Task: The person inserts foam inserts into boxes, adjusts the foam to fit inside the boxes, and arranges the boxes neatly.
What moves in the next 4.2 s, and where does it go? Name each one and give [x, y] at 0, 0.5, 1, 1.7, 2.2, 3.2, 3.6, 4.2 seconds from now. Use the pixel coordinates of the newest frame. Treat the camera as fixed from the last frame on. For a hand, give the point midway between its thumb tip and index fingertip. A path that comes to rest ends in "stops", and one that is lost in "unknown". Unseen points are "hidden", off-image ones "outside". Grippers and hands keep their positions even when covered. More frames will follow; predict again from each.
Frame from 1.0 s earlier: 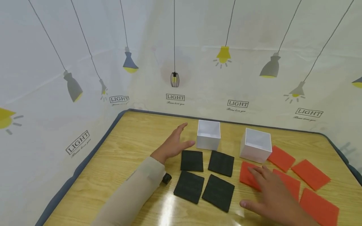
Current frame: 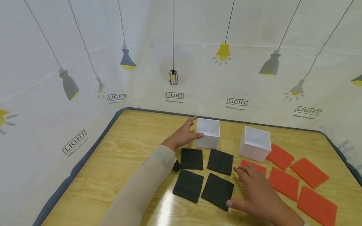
black square foam pad: [218, 191] [218, 191] [218, 191] [218, 191] [217, 191] [216, 191] [218, 188] [220, 177]
right hand: [227, 180] [226, 182] [223, 185] [221, 190] [223, 191] [222, 191] [224, 189] [226, 177]

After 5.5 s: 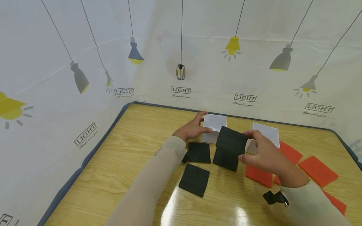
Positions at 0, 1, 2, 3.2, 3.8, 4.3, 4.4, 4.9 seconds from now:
black square foam pad: [232, 141] [225, 123] [217, 119] [216, 121] stops
right hand: [238, 143] [230, 125] [222, 119] [220, 121] [219, 121] [217, 130] [217, 131] [215, 134]

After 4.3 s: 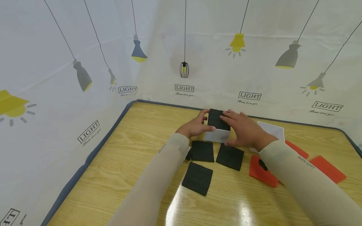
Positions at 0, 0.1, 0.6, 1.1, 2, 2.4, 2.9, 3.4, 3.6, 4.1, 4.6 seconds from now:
black square foam pad: [219, 120] [219, 120] [218, 120] [218, 120] [213, 121] [212, 121] [211, 121] [216, 124] stops
right hand: [221, 129] [221, 130] [219, 133] [216, 131] [211, 132] [210, 134] [210, 135] [212, 128] [215, 126] [219, 131] [214, 148]

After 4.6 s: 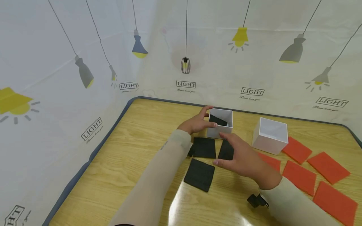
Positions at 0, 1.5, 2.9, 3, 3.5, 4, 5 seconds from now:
black square foam pad: [199, 175] [199, 174] [204, 174] [205, 173] [208, 171] [216, 157] [222, 134]
right hand: [215, 145] [205, 175] [212, 170] [213, 169] [215, 166] [223, 153] [228, 133]

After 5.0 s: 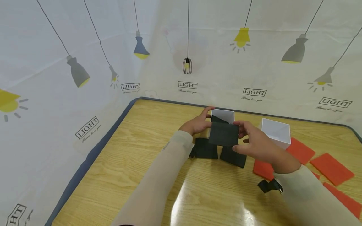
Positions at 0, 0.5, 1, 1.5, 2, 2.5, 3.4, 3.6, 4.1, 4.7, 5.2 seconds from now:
black square foam pad: [224, 134] [225, 130] [225, 125] [224, 119] [224, 116] [223, 115] [221, 116] [220, 117] [218, 116] stops
right hand: [230, 133] [231, 129] [231, 125] [229, 119] [229, 115] [228, 114] [225, 115] [222, 118] [217, 126] [217, 128] [218, 129]

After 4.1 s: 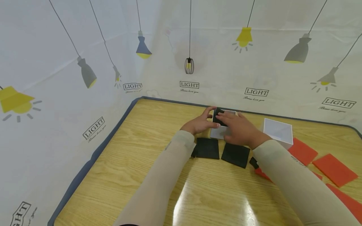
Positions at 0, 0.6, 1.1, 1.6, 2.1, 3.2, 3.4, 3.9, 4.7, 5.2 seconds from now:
right hand: [219, 125] [219, 128] [219, 129] [219, 127] [223, 125] [235, 141] [235, 144] [237, 147] [239, 151] [239, 154]

